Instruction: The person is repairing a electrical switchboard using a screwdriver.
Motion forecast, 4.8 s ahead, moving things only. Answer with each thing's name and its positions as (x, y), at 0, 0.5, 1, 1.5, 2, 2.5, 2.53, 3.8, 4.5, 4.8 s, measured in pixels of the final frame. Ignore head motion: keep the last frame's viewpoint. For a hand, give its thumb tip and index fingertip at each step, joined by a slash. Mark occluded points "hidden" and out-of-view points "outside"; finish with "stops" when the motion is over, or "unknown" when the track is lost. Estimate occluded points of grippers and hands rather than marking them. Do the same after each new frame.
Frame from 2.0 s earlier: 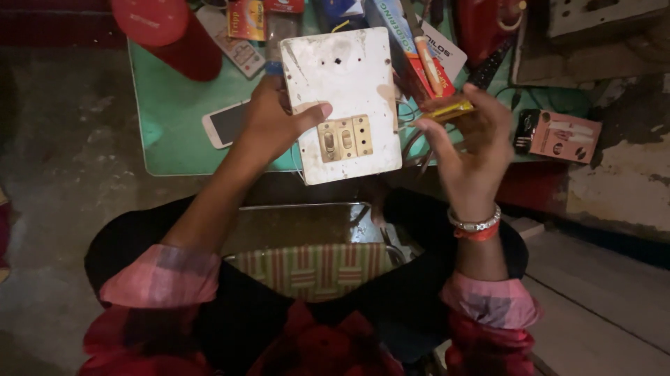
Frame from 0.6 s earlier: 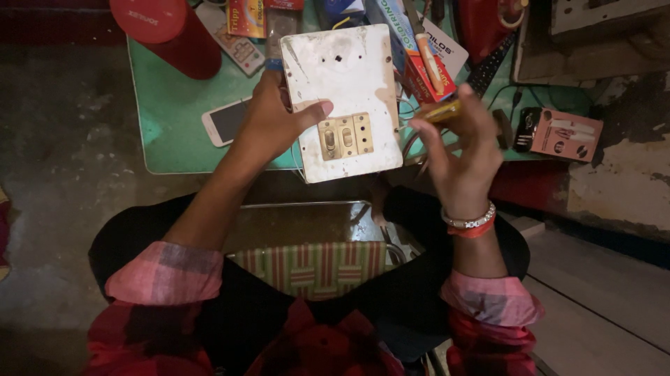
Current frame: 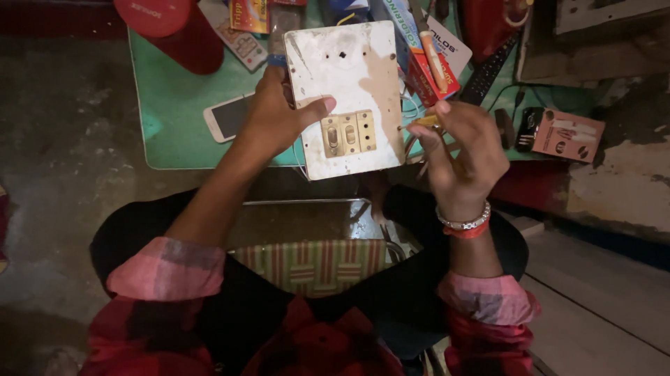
yellow-handled screwdriver: (427, 121) (423, 126) (421, 113) (451, 102) (447, 106) (435, 118) (435, 117) (437, 121) (428, 123) (423, 116)
left hand: (329, 102)/(296, 74) (328, 102)/(300, 73) (326, 102)/(295, 74) (332, 103)/(299, 71) (332, 105)/(297, 76) (330, 103)/(296, 74) (330, 103)/(297, 73) (333, 104)/(303, 69) (393, 142)/(401, 118) (394, 135)/(393, 129)
right hand: (416, 125)/(441, 105) (413, 133)/(438, 111) (413, 124)/(437, 97) (425, 116)/(479, 81) (430, 116)/(471, 84) (414, 133)/(452, 110) (416, 130)/(453, 108) (414, 130)/(457, 113) (403, 127)/(442, 103) (415, 131)/(437, 102)

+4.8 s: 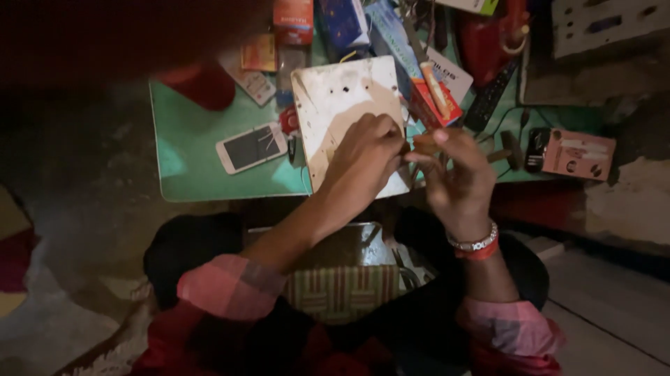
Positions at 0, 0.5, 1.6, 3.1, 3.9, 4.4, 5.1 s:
yellow-handled screwdriver: (426, 144) (442, 134) (469, 121) (429, 141) (438, 139) (427, 140) (430, 138)
left hand: (399, 161)/(398, 156) (406, 157)/(406, 149) (399, 154)/(406, 145) (394, 156)/(401, 150) stops
right hand: (419, 157)/(438, 132) (420, 153)/(457, 124) (453, 133)/(499, 94) (416, 149)/(436, 125) (428, 146)/(452, 124) (411, 161)/(437, 131) (420, 147)/(447, 129)

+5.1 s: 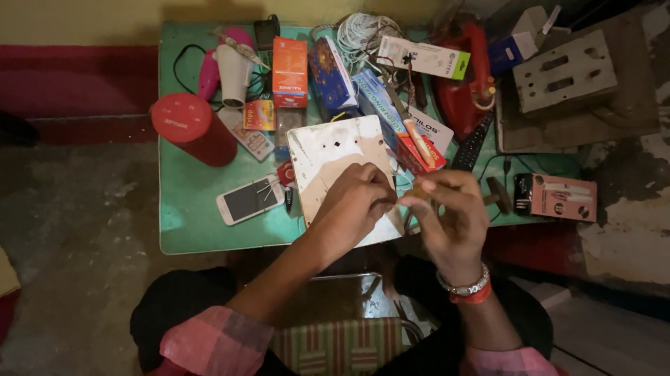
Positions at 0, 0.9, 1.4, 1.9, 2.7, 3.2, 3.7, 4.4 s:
yellow-handled screwdriver: (417, 194) (410, 193) (436, 180) (439, 179) (409, 196) (410, 196) (416, 200) (421, 193)
left hand: (383, 209)/(392, 202) (384, 209)/(389, 203) (387, 208)/(390, 201) (386, 207)/(391, 201) (388, 209)/(392, 203) (385, 209)/(392, 202) (380, 195)/(385, 189) (377, 192)/(382, 187)
right hand: (409, 202)/(431, 186) (408, 198)/(425, 185) (448, 178)/(472, 158) (453, 177)/(477, 158) (399, 203)/(414, 184) (404, 200)/(423, 188) (403, 211)/(426, 194) (412, 198)/(433, 192)

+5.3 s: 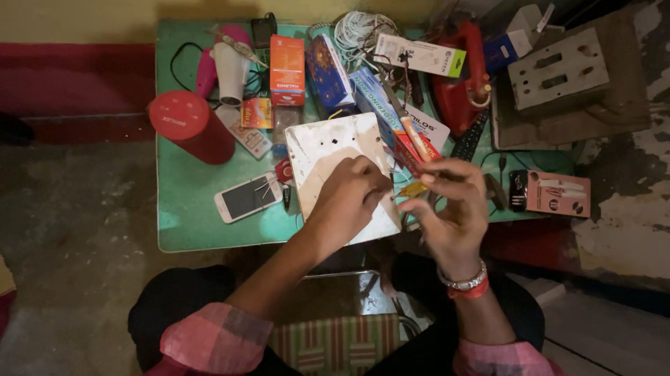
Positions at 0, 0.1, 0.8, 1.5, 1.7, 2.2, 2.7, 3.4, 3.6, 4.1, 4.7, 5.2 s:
yellow-handled screwdriver: (415, 189) (425, 184) (410, 184) (423, 187) (414, 189) (412, 181) (418, 180) (405, 180) (418, 170) (428, 163) (399, 188) (405, 194)
left hand: (378, 195)/(388, 190) (377, 196)/(390, 192) (379, 199)/(385, 195) (386, 205)/(388, 198) (388, 205)/(387, 196) (384, 205)/(387, 198) (390, 202)/(389, 194) (391, 208)/(389, 201) (384, 204)/(389, 196) (375, 202)/(386, 199) (383, 209)/(384, 200) (386, 208)/(384, 200)
right hand: (413, 192)/(426, 178) (412, 194)/(432, 182) (402, 194)/(421, 180) (408, 192)/(439, 177) (410, 195)/(424, 179) (408, 185)/(426, 172) (403, 187)/(428, 170) (397, 196)/(414, 172) (413, 187)/(431, 164) (406, 185)/(453, 133) (399, 205)/(412, 174) (401, 198)/(422, 177)

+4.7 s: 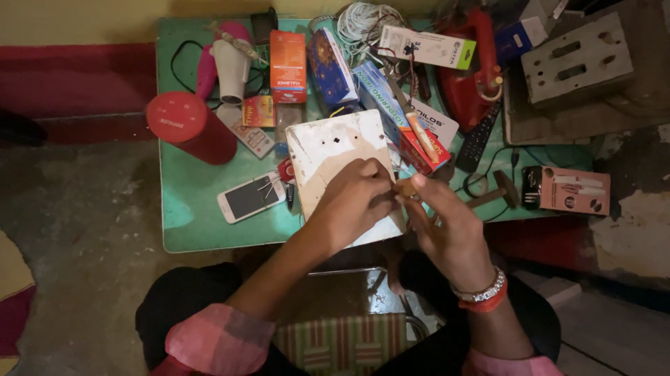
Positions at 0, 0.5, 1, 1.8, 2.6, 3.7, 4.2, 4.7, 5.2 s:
yellow-handled screwdriver: (406, 188) (412, 194) (413, 191) (410, 187) (427, 178) (438, 175) (430, 179) stops
right hand: (407, 205)/(419, 174) (408, 198)/(429, 177) (430, 194)/(426, 178) (417, 191)/(424, 173) (435, 179)/(450, 168) (449, 173)/(469, 156) (437, 182)/(456, 167) (433, 182)/(451, 161) (443, 173)/(463, 152)

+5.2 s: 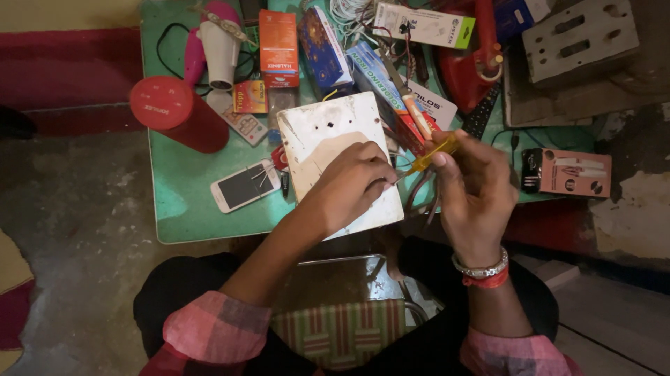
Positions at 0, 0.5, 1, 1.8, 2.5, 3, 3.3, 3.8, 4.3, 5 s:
yellow-handled screwdriver: (429, 158) (397, 181) (408, 175) (414, 172) (425, 169) (421, 164) (424, 162) (419, 176) (409, 169) (413, 168)
right hand: (440, 156)/(461, 133) (388, 191)/(401, 172) (416, 176)/(420, 172) (422, 175)/(430, 166) (407, 181)/(437, 164) (409, 174)/(434, 164) (423, 164)/(446, 153) (398, 178)/(417, 176) (416, 180)/(418, 159) (425, 176)/(427, 158)

